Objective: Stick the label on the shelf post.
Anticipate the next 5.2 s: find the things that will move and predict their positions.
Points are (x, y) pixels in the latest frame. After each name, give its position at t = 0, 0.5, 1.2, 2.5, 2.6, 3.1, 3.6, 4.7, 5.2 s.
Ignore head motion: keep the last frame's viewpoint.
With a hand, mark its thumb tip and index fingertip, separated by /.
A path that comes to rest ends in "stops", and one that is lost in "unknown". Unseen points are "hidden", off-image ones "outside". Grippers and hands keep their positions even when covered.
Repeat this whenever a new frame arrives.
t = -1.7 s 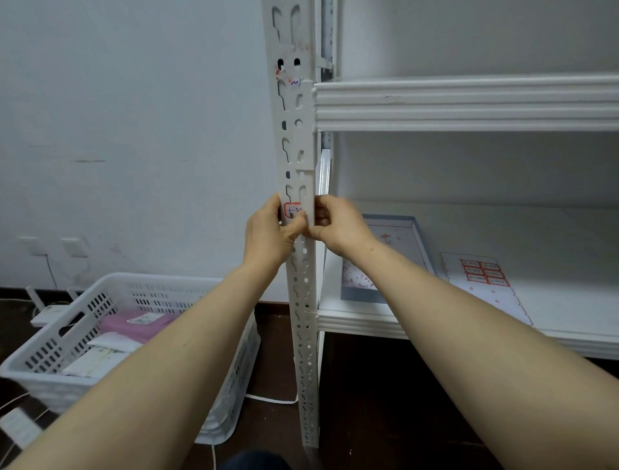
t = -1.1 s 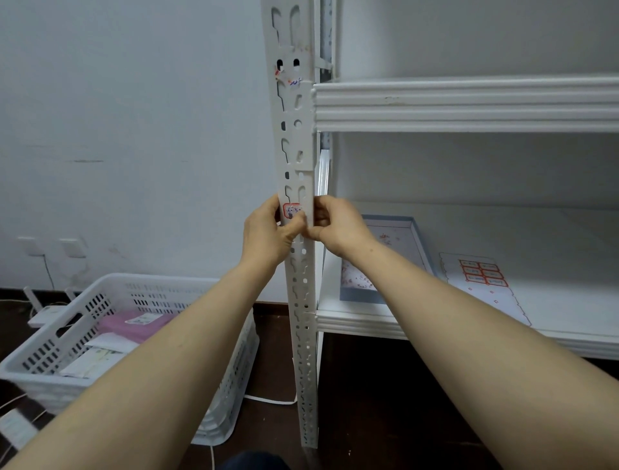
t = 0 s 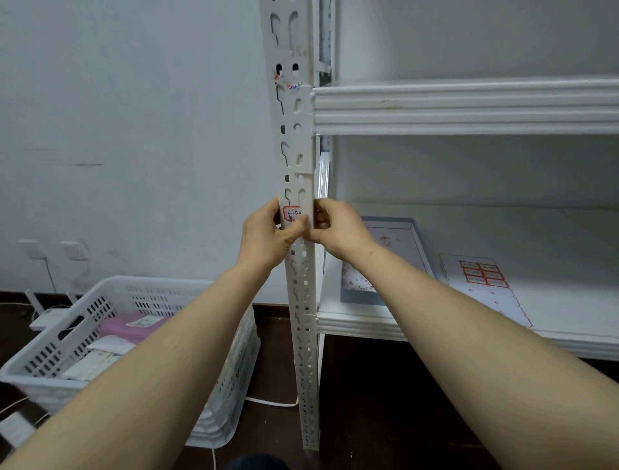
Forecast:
left hand: (302, 217)/(302, 210) (296, 218)/(295, 201) (298, 219)/(299, 226) (404, 246)/(403, 253) (407, 245)/(404, 250) (396, 249)/(394, 256) (389, 252)/(387, 259) (325, 230)/(333, 244) (316, 236)/(299, 215)
right hand: (301, 232)/(301, 210) (297, 237)/(303, 208) (318, 238)/(327, 207) (400, 237)/(400, 241) (407, 237)/(405, 244) (421, 239)/(419, 250) (422, 266)/(413, 263) (375, 226)/(360, 229) (297, 210)/(291, 195)

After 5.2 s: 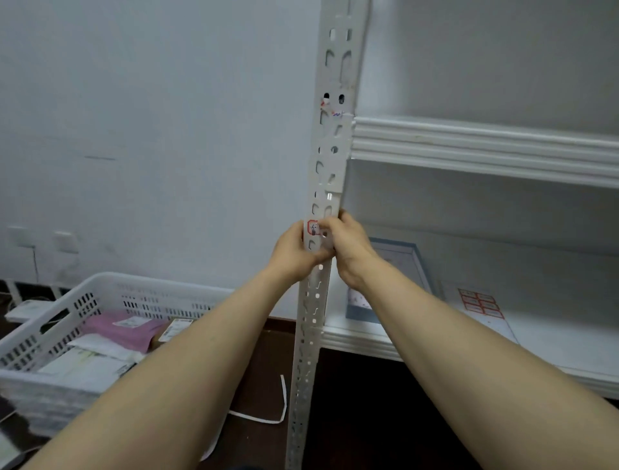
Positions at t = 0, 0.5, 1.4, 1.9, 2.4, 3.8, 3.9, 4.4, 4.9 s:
left hand: (335, 251)/(319, 229) (325, 249)/(317, 228) (323, 250)/(315, 229) (322, 250)/(314, 230) (327, 249)/(317, 230) stops
right hand: (320, 224)/(315, 210) (327, 218)/(325, 211) (319, 217)/(325, 215) (317, 218)/(325, 214) (321, 217)/(324, 213) (324, 222)/(323, 215) (322, 219)/(323, 215) (329, 218)/(336, 205) (321, 221)/(324, 224)

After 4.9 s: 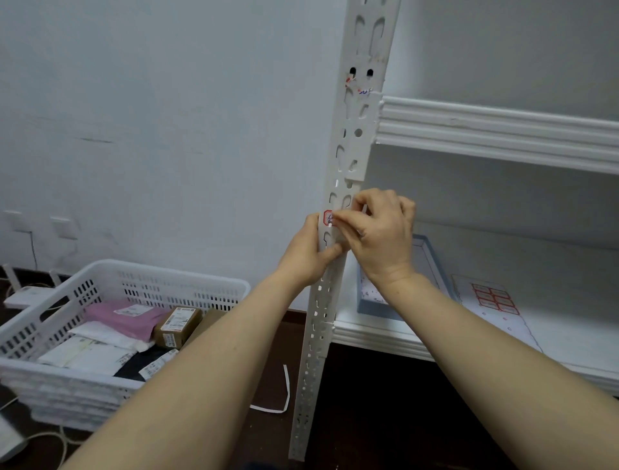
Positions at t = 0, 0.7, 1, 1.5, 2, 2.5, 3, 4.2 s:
small torn label scrap: hidden hidden hidden (403, 230) (463, 242) (463, 246) (454, 248) hidden
left hand: (346, 239)/(332, 220) (345, 240)/(331, 225) (348, 238)/(332, 222) (381, 244)/(379, 216) (460, 247)/(458, 236) (454, 238)/(460, 242) (451, 241)/(448, 246) (426, 257)/(429, 269)
right hand: (339, 211)/(341, 215) (346, 210)/(344, 218) (347, 209)/(352, 215) (397, 232)/(400, 233) (452, 251)/(458, 250) (461, 249)/(462, 250) (444, 247)/(456, 248) (438, 262)/(438, 260)

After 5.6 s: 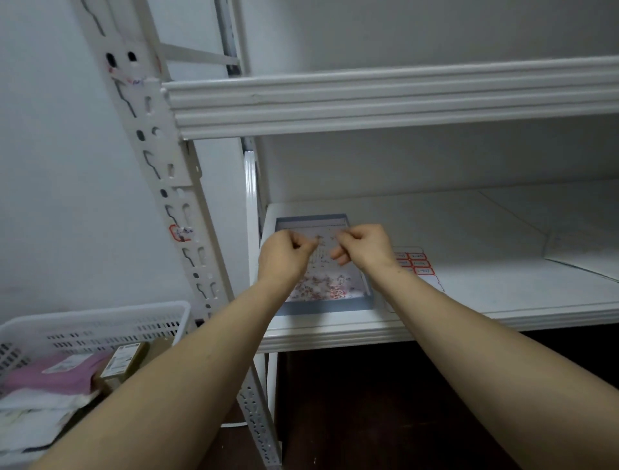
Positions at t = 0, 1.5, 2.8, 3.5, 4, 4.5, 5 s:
left hand: (314, 237)/(308, 254) (206, 259)/(196, 244) (212, 253)/(197, 239) stops
right hand: (337, 237)/(330, 240) (176, 224)/(189, 210) (181, 224)/(211, 185) (179, 207)/(181, 226) (165, 204)/(137, 210) (176, 213)/(187, 217) (176, 205)/(187, 224)

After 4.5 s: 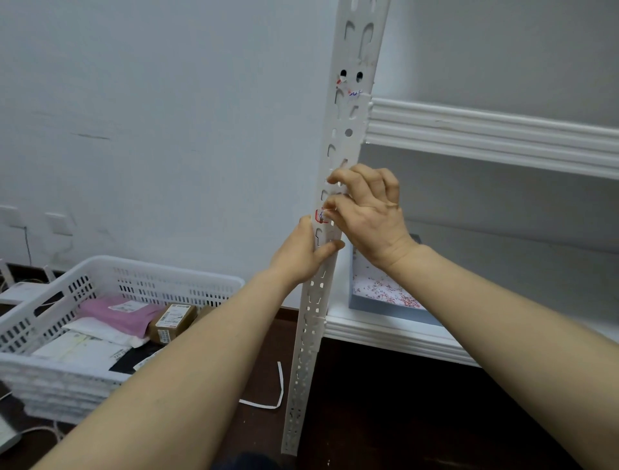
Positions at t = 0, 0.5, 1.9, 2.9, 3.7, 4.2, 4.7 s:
small torn label scrap: hidden hidden hidden hidden hidden (328, 214) (400, 235)
left hand: (343, 239)/(325, 224) (342, 239)/(322, 225) (340, 238)/(326, 227) (348, 239)/(326, 227) (340, 240)/(325, 230) (340, 240)/(323, 227) (324, 254)/(305, 274)
right hand: (331, 198)/(339, 204) (334, 192)/(339, 210) (332, 201)/(335, 214) (328, 198)/(337, 206) (332, 204)/(334, 210) (336, 205)/(343, 206) (413, 236)/(402, 239)

